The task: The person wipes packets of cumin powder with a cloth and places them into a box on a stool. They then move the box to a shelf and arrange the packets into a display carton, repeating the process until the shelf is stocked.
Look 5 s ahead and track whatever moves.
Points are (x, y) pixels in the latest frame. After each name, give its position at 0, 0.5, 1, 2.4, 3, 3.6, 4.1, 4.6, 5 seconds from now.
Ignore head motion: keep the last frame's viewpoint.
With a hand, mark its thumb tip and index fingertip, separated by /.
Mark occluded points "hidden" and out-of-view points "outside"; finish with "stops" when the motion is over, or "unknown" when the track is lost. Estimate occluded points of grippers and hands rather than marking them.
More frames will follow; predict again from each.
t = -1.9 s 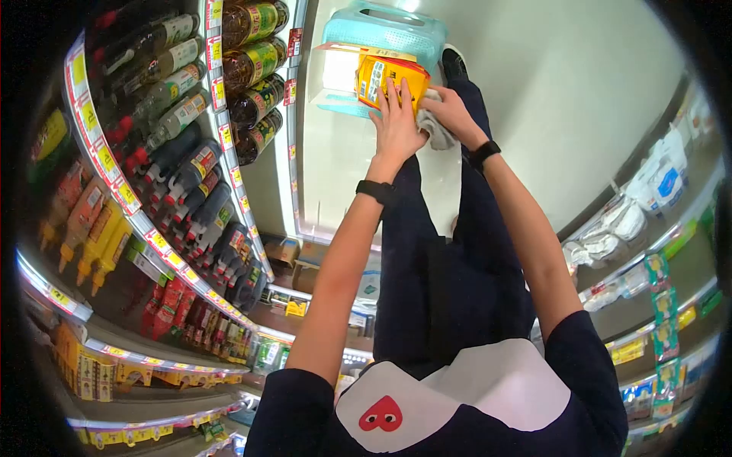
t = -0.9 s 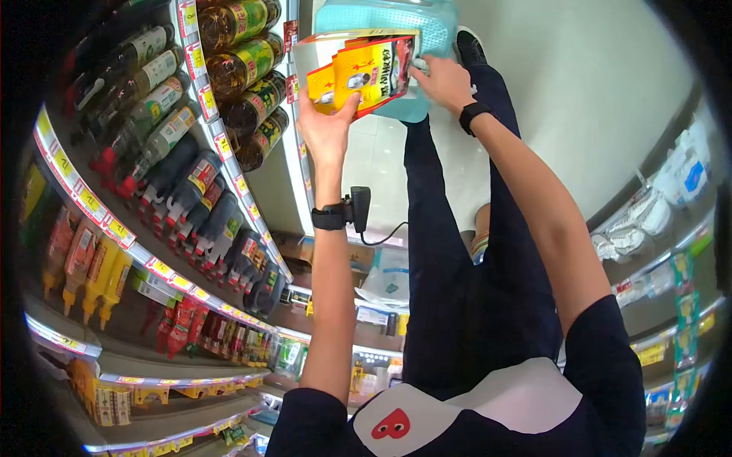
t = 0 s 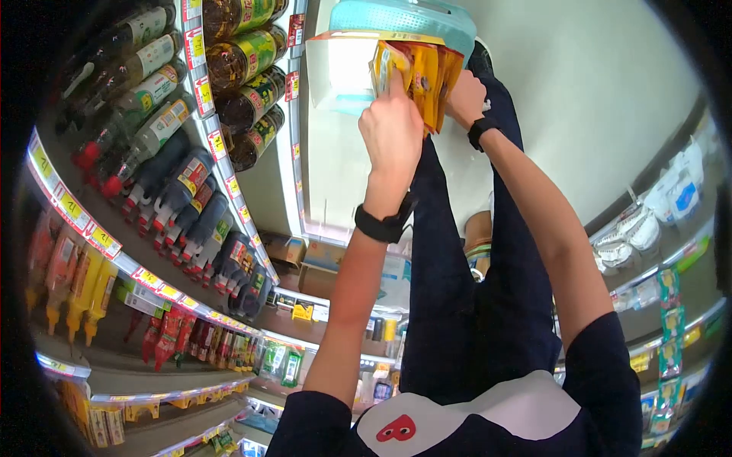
grey-white wiping cloth: (485, 105) (485, 104) (485, 105) (437, 77) stops
black pepper display carton: (372, 69) (370, 69) (373, 69) (383, 74) stops
bunch of yellow black pepper packets: (416, 80) (414, 83) (414, 83) (324, 81) (325, 79) (339, 84) stops
left hand: (407, 101)/(393, 79) (301, 97)/(295, 95) (361, 80)/(326, 59) (303, 86)/(278, 84) (312, 99)/(302, 95) (353, 91)/(342, 93) (330, 81)/(291, 75) (302, 91)/(289, 91) (288, 102)/(283, 101)

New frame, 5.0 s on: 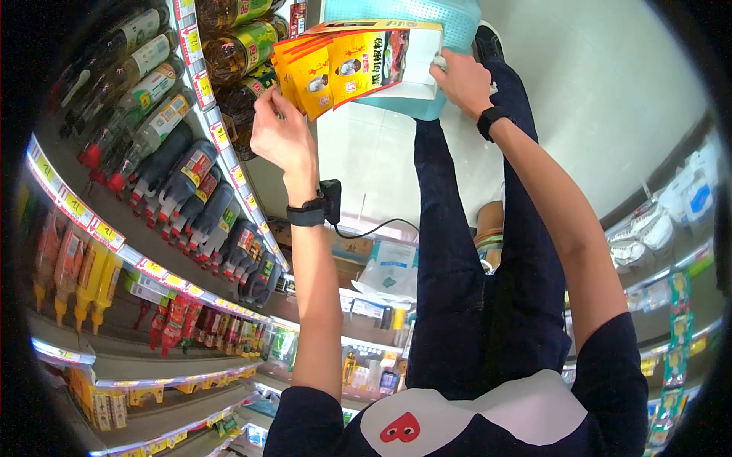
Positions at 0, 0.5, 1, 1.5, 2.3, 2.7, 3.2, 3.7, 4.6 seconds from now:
grey-white wiping cloth: (439, 63) (439, 63) (438, 63) (439, 64) (440, 66) (441, 65) (440, 57) (443, 159) (302, 427)
black pepper display carton: (387, 59) (386, 60) (385, 60) (385, 60) (387, 58) (386, 61) (376, 55) (376, 128) (253, 419)
bunch of yellow black pepper packets: (341, 69) (337, 68) (338, 72) (332, 82) (357, 75) (360, 67) (358, 62) (365, 127) (244, 419)
left hand: (278, 93)/(274, 92) (308, 65)/(282, 67) (302, 88)/(296, 84) (267, 134)/(258, 132) (341, 65)/(335, 64) (360, 63)/(336, 47) (384, 92)/(373, 84) (383, 167)/(371, 153) (269, 417)/(255, 405)
right hand: (434, 67)/(442, 59) (434, 68)/(442, 61) (433, 68)/(443, 61) (432, 68)/(443, 63) (435, 70)/(442, 60) (435, 70)/(443, 60) (429, 61)/(450, 62) (443, 143)/(463, 137) (286, 426)/(267, 428)

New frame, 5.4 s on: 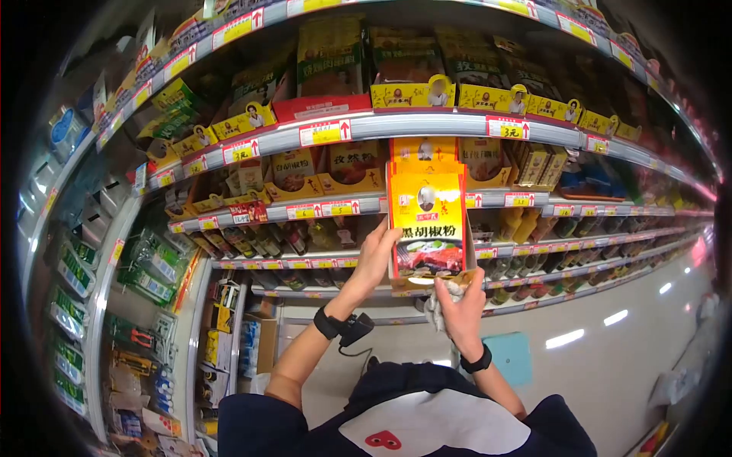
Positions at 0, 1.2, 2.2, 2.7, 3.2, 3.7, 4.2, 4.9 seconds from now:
grey-white wiping cloth: (437, 306) (426, 263) (427, 234) (441, 280) (458, 315) (387, 251) (375, 302) (476, 419)
black pepper display carton: (431, 228) (416, 193) (419, 170) (420, 164) (415, 164) (415, 164) (415, 164) hidden
bunch of yellow black pepper packets: (428, 211) (416, 180) (422, 162) (419, 158) (415, 158) (415, 158) (415, 158) hidden
cumin powder display carton: (351, 171) (351, 171) (351, 171) (351, 171) (354, 164) (345, 185) (336, 206) (482, 350)
yellow cumin powder packet: (351, 163) (351, 163) (351, 163) (351, 163) (353, 157) (348, 185) (343, 225) (478, 353)
bunch of yellow cumin powder packets: hidden hidden hidden hidden hidden hidden (345, 174) (466, 298)
left hand: (397, 230)/(402, 217) (396, 204)/(385, 169) (423, 189)/(426, 161) (423, 176)/(418, 156) (363, 182)/(358, 177) (360, 231)/(356, 219) (323, 236)/(320, 210) (462, 363)/(467, 347)
right hand: (438, 281)/(463, 261) (425, 232)/(452, 224) (433, 207)/(459, 202) (448, 256)/(460, 253) (465, 290)/(471, 290) (389, 202)/(371, 219) (376, 269)/(376, 262) (496, 401)/(492, 403)

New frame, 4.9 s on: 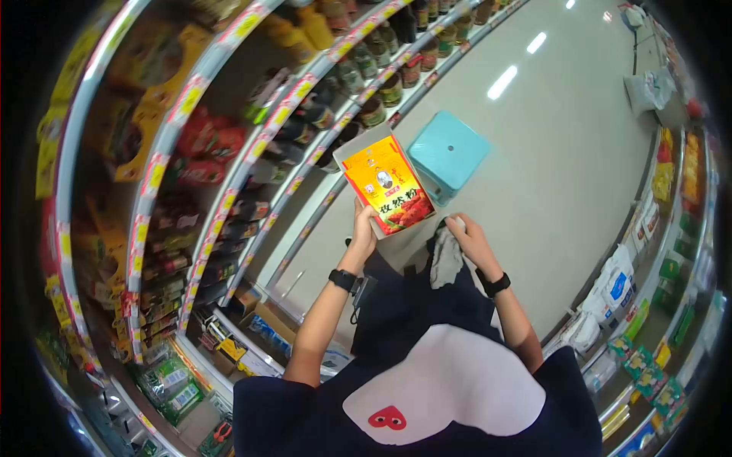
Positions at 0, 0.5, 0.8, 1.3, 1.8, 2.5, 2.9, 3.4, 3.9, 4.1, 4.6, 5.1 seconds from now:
grey-white wiping cloth: (446, 256) (497, 243) (477, 181) (463, 192) (458, 193) (449, 194) (505, 255) (537, 298) (517, 351) (510, 361) (535, 335) (531, 341)
cumin powder display carton: (383, 181) (443, 149) (441, 148) (418, 187) (418, 187) (418, 187) (418, 187) (418, 187) (418, 187) hidden hidden hidden
yellow cumin powder packet: (387, 185) (445, 153) (446, 155) (444, 164) (423, 193) (426, 196) (463, 267) (477, 296) (486, 310) (492, 267) (522, 265) (512, 263)
bunch of yellow cumin powder packets: (311, 153) (405, 138) (436, 136) (416, 183) (416, 183) (416, 183) (416, 183) (416, 183) (416, 183) hidden hidden hidden
turquoise plastic stool: (448, 153) (448, 153) (448, 152) (439, 165) (419, 196) stops
left hand: (376, 212)/(370, 188) (441, 166)/(428, 156) (434, 159)/(424, 161) (412, 181)/(420, 186) (398, 224)/(404, 229) (380, 317)/(384, 315) (422, 282)/(415, 264) (449, 349)/(497, 306) (466, 363)/(497, 325) (450, 341)/(475, 303) (504, 345)/(542, 302) (511, 347)/(541, 302)
right hand: (449, 222)/(451, 222) (501, 228)/(504, 236) (476, 162)/(474, 174) (464, 185)/(468, 184) (425, 178)/(422, 174) (454, 197)/(449, 192) (514, 256)/(502, 253) (521, 299)/(523, 290) (507, 362)/(515, 353) (519, 378)/(507, 380) (547, 353)/(534, 364) (548, 353)/(537, 368)

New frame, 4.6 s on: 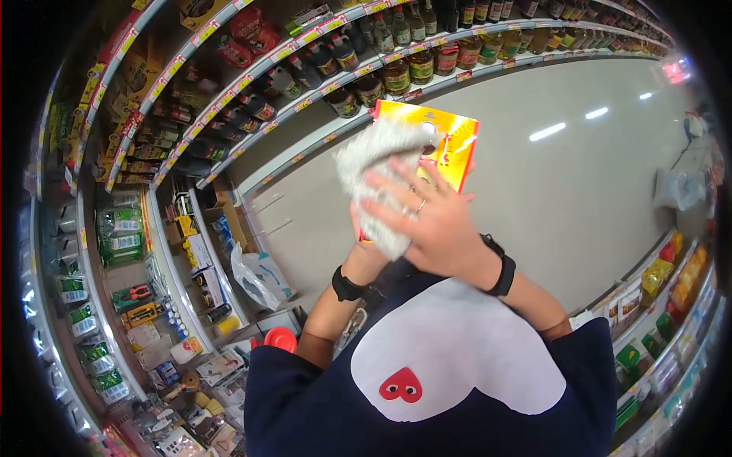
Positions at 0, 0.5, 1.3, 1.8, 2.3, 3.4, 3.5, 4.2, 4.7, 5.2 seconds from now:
grey-white wiping cloth: (381, 171) (378, 180) (444, 229) (479, 201) (439, 165) (371, 208) (398, 173) (413, 221) (390, 223) (465, 157)
yellow cumin powder packet: (421, 160) (409, 149) (429, 139) (388, 158) (429, 183) (416, 175) (425, 192) (404, 168) (414, 151) (423, 176)
left hand: (351, 176)/(400, 146) (352, 170)/(396, 141) (414, 156)/(374, 101) (357, 177)/(392, 133) (360, 169)/(420, 151) (346, 191)/(392, 167) (349, 183)/(399, 161) (358, 148)/(417, 132) (389, 129)/(452, 131) (390, 148)/(437, 144)
right hand: (404, 229)/(369, 200) (408, 234)/(374, 213) (456, 192)/(447, 165) (472, 188)/(476, 156) (459, 167)/(455, 122) (418, 228)/(382, 203) (432, 201)/(401, 175) (426, 243)/(417, 221) (410, 245)/(395, 217) (472, 188)/(477, 149)

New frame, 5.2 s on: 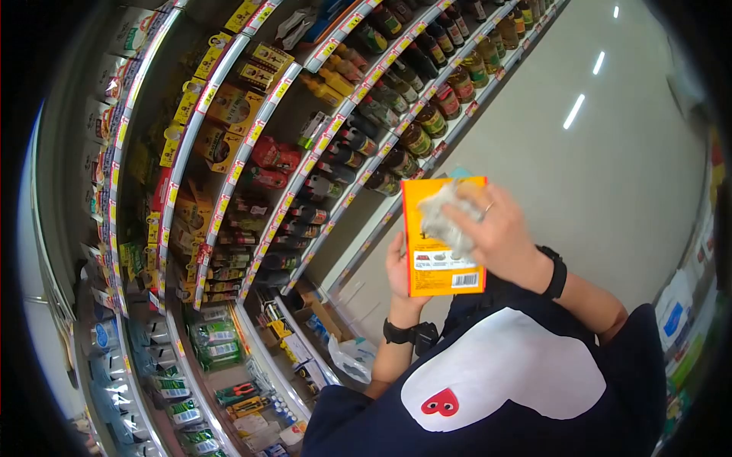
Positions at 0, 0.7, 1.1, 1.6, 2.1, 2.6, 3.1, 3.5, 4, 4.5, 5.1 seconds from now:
grey-white wiping cloth: (448, 217) (437, 258) (482, 242) (496, 221) (515, 251) hidden hidden hidden hidden hidden hidden
yellow cumin powder packet: (445, 236) (430, 201) (438, 211) (400, 222) (433, 267) (426, 246) (427, 250) (423, 247) (442, 231) (455, 212) (452, 217)
bunch of yellow cumin powder packets: hidden hidden hidden (446, 205) (446, 205) (442, 204) (451, 210) (434, 185) (441, 194) (442, 195) (436, 198)
left hand: (395, 234)/(428, 214) (398, 226)/(436, 204) (403, 232)/(390, 191) (403, 229)/(403, 226) (431, 266)/(432, 265) (424, 252)/(424, 250) (426, 255)/(429, 254) (423, 251)/(426, 250) (438, 240)/(439, 228) (454, 218)/(456, 210) (439, 233)/(442, 218)
right hand: (469, 237)/(451, 207) (433, 266)/(435, 219) (466, 231)/(466, 195) (485, 213)/(493, 200) (512, 235)/(517, 242) (433, 197)/(431, 186) (447, 207)/(442, 205) (433, 184)/(427, 181) (440, 195)/(433, 192) (451, 189)/(444, 188) (443, 185)/(438, 184)

